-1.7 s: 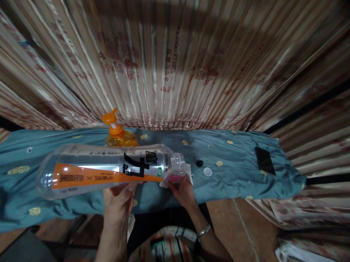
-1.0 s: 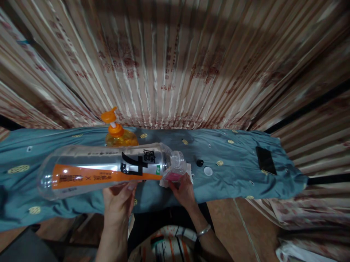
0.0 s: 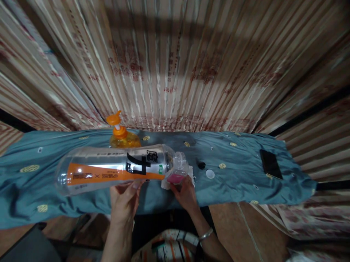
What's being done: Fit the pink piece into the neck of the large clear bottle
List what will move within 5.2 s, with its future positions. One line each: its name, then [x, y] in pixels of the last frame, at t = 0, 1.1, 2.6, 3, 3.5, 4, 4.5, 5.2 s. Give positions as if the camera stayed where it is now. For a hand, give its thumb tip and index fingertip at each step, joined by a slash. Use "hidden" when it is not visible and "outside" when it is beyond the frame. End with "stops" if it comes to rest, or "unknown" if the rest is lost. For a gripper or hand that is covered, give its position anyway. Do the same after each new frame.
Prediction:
large clear bottle with orange label: [115, 168] [114, 167] [114, 161] [114, 165] stops
left hand: [142, 180]/[133, 183] [137, 179]/[127, 184] [136, 173]/[128, 172] [136, 177]/[125, 179] [137, 176]/[129, 177] [135, 179]/[127, 176] [136, 179]/[129, 174] [137, 177]/[127, 170]

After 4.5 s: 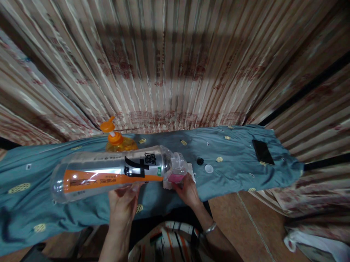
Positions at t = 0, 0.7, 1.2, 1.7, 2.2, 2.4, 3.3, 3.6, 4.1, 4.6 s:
left hand: [138, 184]/[129, 180] [138, 182]/[128, 176] [138, 183]/[132, 184] [141, 182]/[135, 185] [142, 181]/[135, 185] [141, 181]/[136, 186] [141, 181]/[132, 177] [139, 182]/[129, 178] [139, 183]/[130, 180] [140, 183]/[131, 180]

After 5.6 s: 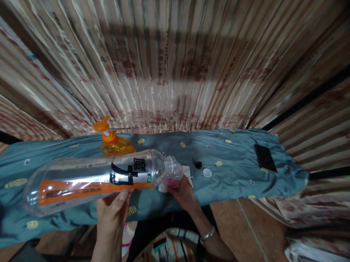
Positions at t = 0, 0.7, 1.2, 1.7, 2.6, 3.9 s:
large clear bottle with orange label: [97, 181] [98, 177] [99, 176] stops
left hand: [127, 189]/[116, 185] [128, 185]/[118, 184] [129, 186]/[118, 184] [128, 185]/[117, 182] [129, 184]/[121, 179] [131, 184]/[123, 184]

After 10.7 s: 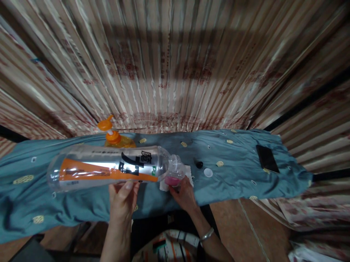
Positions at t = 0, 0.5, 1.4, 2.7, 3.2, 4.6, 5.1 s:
large clear bottle with orange label: [109, 167] [109, 166] [95, 171] [99, 171] [97, 170] stops
left hand: [134, 178]/[122, 177] [134, 177]/[122, 177] [123, 181]/[114, 179] [123, 182]/[116, 180] [122, 182]/[114, 175] [123, 181]/[114, 178] [124, 181]/[115, 175]

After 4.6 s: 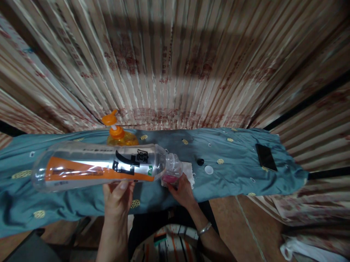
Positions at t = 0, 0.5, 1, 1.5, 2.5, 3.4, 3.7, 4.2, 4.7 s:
left hand: [127, 177]/[117, 174] [129, 177]/[119, 171] [130, 178]/[119, 170] [127, 179]/[118, 173] [123, 179]/[117, 180] [128, 182]/[122, 175] [130, 181]/[125, 179] [140, 185]/[129, 186] [150, 178]/[133, 159]
right hand: [168, 183]/[171, 169] [168, 183]/[172, 169] [168, 184]/[176, 165] [173, 177]/[187, 148] [164, 172]/[165, 154] stops

